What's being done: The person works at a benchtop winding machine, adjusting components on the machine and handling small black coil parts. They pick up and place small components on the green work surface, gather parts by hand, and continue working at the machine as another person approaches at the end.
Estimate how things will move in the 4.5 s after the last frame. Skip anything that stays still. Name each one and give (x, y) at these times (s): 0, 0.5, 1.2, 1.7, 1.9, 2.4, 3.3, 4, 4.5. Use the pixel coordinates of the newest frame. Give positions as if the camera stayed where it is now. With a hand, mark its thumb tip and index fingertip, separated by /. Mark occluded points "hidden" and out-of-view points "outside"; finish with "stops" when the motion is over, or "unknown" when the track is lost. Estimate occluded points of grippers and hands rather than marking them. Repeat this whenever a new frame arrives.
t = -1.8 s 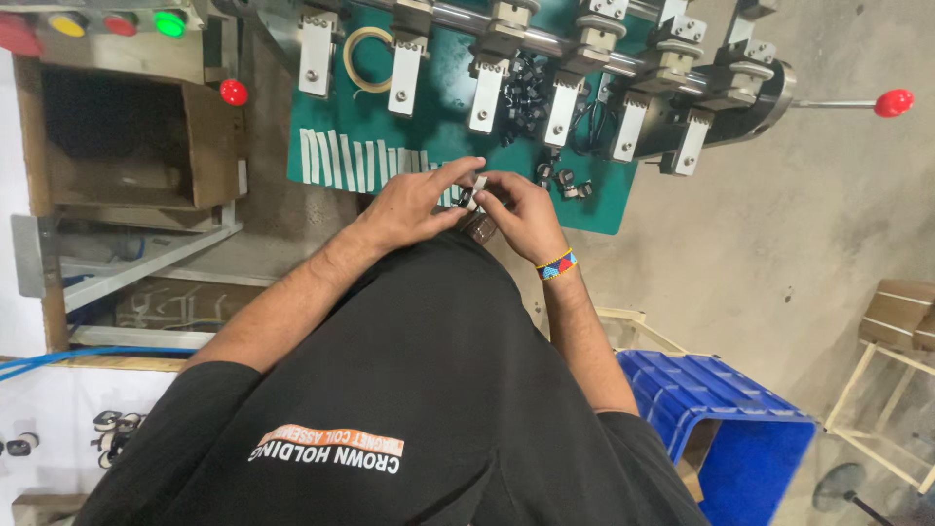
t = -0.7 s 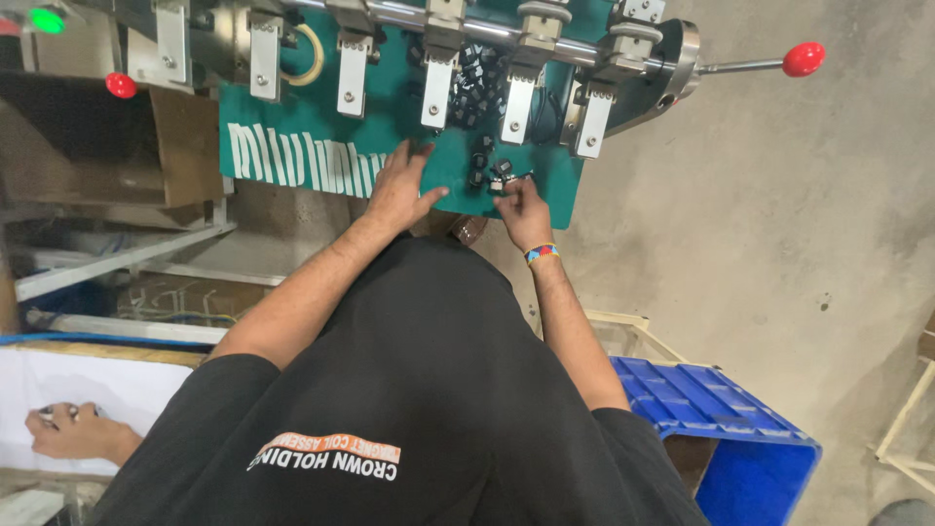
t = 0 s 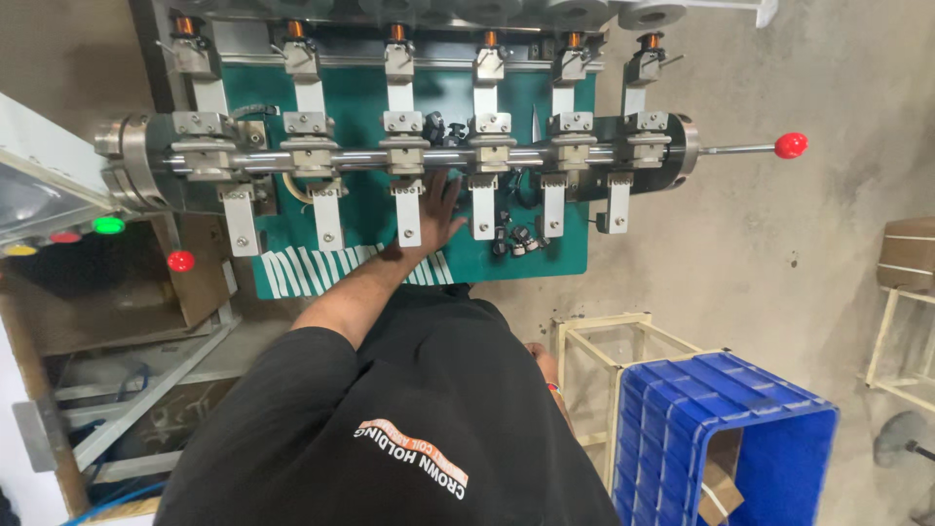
handful of black bobbins: (443, 134) (434, 193) (414, 202) (414, 223) (423, 262) (430, 274) (493, 278) stops
black plastic bobbin: hidden hidden hidden hidden hidden (457, 259) (571, 275) (622, 242) (615, 244)
left hand: (465, 219)/(461, 174) (441, 223)/(440, 188) (413, 210)/(412, 186) (399, 174)/(421, 180) (409, 209)/(436, 224) (437, 239)/(459, 259) (561, 272)/(564, 287) (560, 291)/(559, 290) (543, 269)/(554, 295)
right hand: (517, 341)/(522, 341) (508, 339)/(511, 340) (498, 332)/(502, 335) (486, 327)/(488, 329) (466, 295)/(472, 292) (456, 268)/(468, 251) (576, 286)/(571, 269) (625, 241)/(611, 240) (556, 288)/(553, 269)

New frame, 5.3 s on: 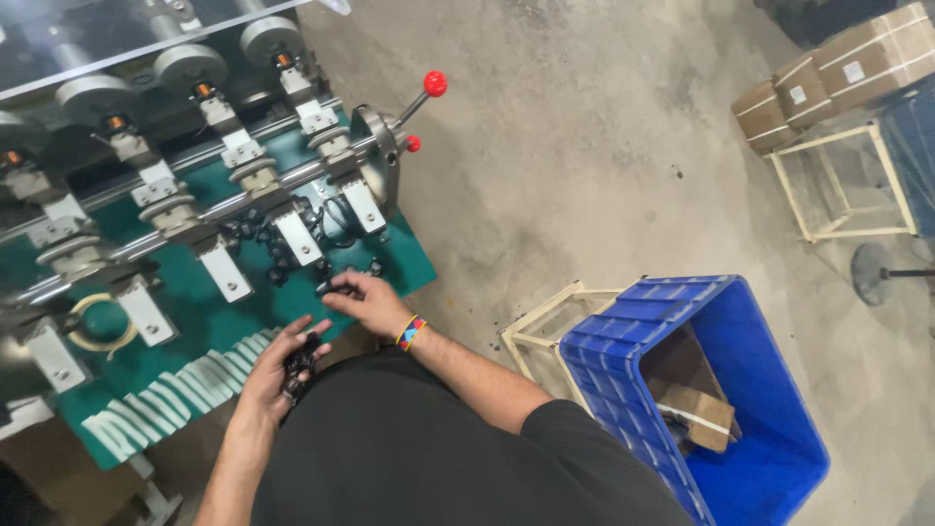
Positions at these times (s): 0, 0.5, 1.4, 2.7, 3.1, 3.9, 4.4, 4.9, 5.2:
handful of black bobbins: (299, 367) (291, 374) (285, 363) (232, 395) (233, 400) (152, 425) (85, 433) (78, 472) (36, 488)
black plastic bobbin: (342, 291) (335, 266) (334, 255) stops
black plastic bobbin: hidden hidden hidden hidden (283, 337) (245, 308) (252, 297) stops
black plastic bobbin: hidden hidden hidden hidden hidden hidden (204, 368) (182, 344) (182, 333)
left hand: (300, 333)/(312, 314) (291, 346)/(295, 325) (286, 344)/(287, 332) (195, 364)/(236, 372) (212, 351)/(250, 368) (158, 423)/(166, 402) (105, 432)/(54, 393) (54, 440)/(77, 421) (44, 480)/(53, 448)
right hand: (328, 300)/(326, 289) (326, 273)/(326, 268) (328, 256)/(329, 260) (253, 289)/(257, 292) (234, 363)/(223, 348) (174, 342)/(182, 337) (143, 387)/(146, 378) (86, 398)/(97, 392) (74, 385)/(90, 381)

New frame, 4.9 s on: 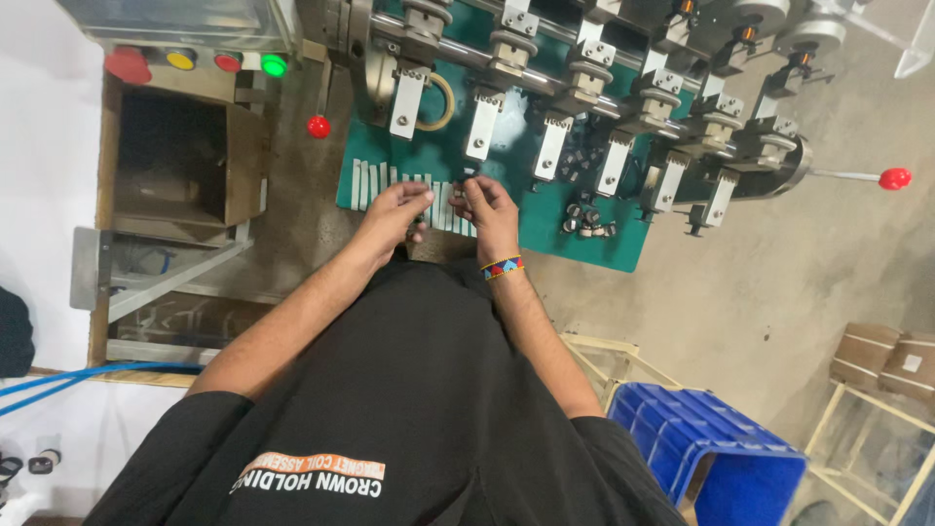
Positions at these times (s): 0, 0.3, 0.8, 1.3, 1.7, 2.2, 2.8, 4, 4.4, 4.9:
handful of black bobbins: (415, 222) (393, 211) (397, 197) (407, 193) hidden hidden hidden hidden hidden hidden
black plastic bobbin: hidden hidden hidden (381, 172) (342, 167) (341, 134) (379, 126) (703, 229) stops
left hand: (433, 192)/(432, 186) (409, 212)/(417, 193) (418, 198)/(417, 182) (414, 206)/(415, 176) (399, 197)/(393, 162) (386, 191)/(387, 180) (393, 185)/(392, 178) (470, 270)/(457, 270) (495, 297)/(478, 299) (489, 308)/(473, 314)
right hand: (471, 182)/(467, 180) (473, 167)/(469, 169) (474, 169)/(467, 168) (453, 177)/(436, 174) (403, 182)/(394, 183) (398, 146)/(390, 151) (408, 133)/(393, 142) (594, 231)/(601, 210) (604, 234)/(610, 208) (610, 230)/(612, 209)

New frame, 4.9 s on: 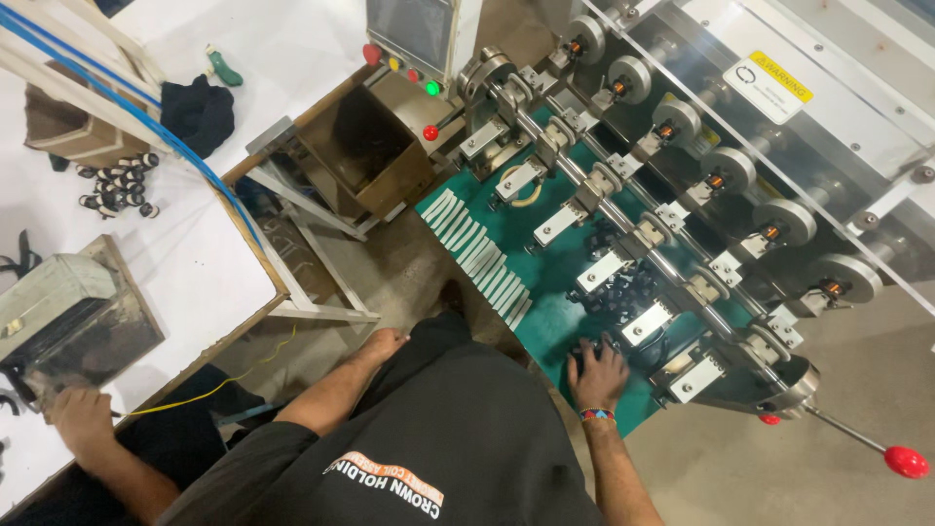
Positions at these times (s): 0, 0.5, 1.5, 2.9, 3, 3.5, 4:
bunch of white-taped coils: (593, 349) (593, 349) (593, 349) (590, 384) (588, 378) (584, 389) (590, 387)
left hand: (423, 332)/(411, 334) (428, 330)/(420, 332) (428, 344)/(418, 347) (426, 348)/(419, 348) (423, 350)/(416, 349) (421, 352)/(415, 352) (429, 349)/(426, 345)
right hand: (571, 354)/(584, 336) (579, 367)/(596, 349) (573, 394)/(611, 367) (574, 382)/(599, 369) (575, 375)/(598, 363) (574, 388)/(603, 370) (587, 386)/(605, 375)

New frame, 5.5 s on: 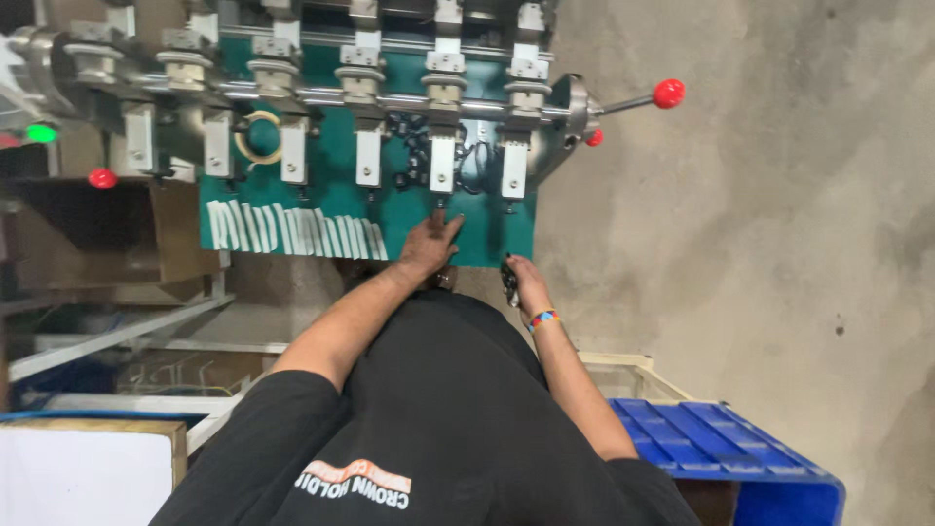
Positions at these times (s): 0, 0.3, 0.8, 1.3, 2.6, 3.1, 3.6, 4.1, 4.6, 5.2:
bunch of white-taped coils: (510, 283) (504, 294) (469, 244) (443, 259) (27, 511) (6, 524) stops
left hand: (464, 245)/(472, 205) (464, 231)/(465, 211) (485, 281)/(497, 265) (383, 288)/(378, 276) outside (189, 487)/(199, 472) (219, 406)/(224, 402) (270, 351)/(268, 349) (293, 290)/(293, 284) (222, 274)/(222, 277)
right hand: (507, 249)/(501, 249) (504, 259)/(493, 265) (481, 223)/(462, 226) (449, 229)/(428, 230) outside (138, 365)/(157, 322) (325, 241)/(361, 199) (417, 310)/(426, 305) (443, 321)/(447, 320) (341, 180)/(359, 138)

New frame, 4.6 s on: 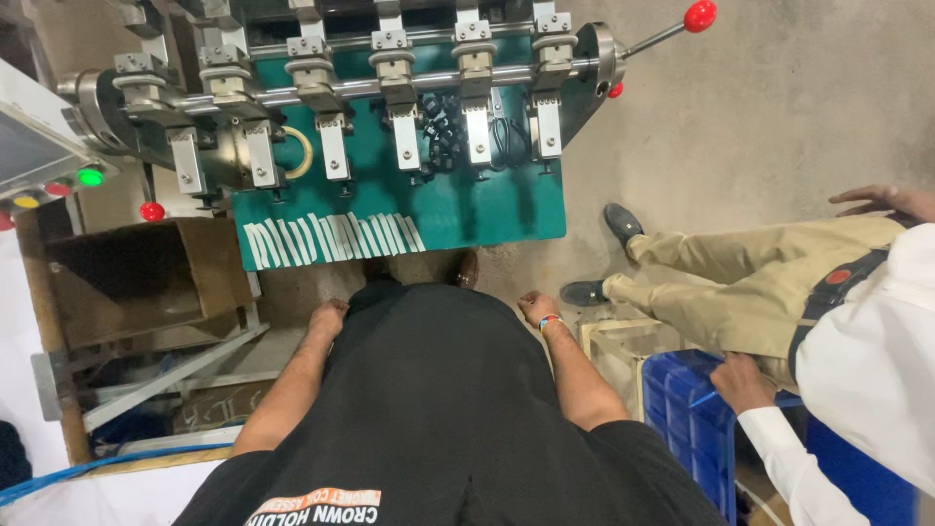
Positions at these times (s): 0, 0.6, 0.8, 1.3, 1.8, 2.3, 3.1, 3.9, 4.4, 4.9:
small cluster of black bobbins: (441, 152) (445, 138) (444, 151) (430, 183) stops
left hand: (363, 287)/(358, 283) (292, 284)/(290, 288) (262, 296)/(263, 304) (308, 279)/(303, 284) (333, 294)/(327, 294) (321, 296)/(321, 295) (310, 300)/(315, 298) (322, 303)/(322, 302) (317, 311)/(315, 310) (320, 321)/(317, 318)
right hand: (509, 293)/(511, 293) (394, 170)/(406, 124) (397, 169)/(404, 132) (467, 175)/(464, 150) (437, 200)/(415, 158) (447, 139)/(435, 98) (447, 121)/(439, 100) (446, 141)/(430, 121) (417, 109)/(418, 73) (421, 113)/(422, 69)

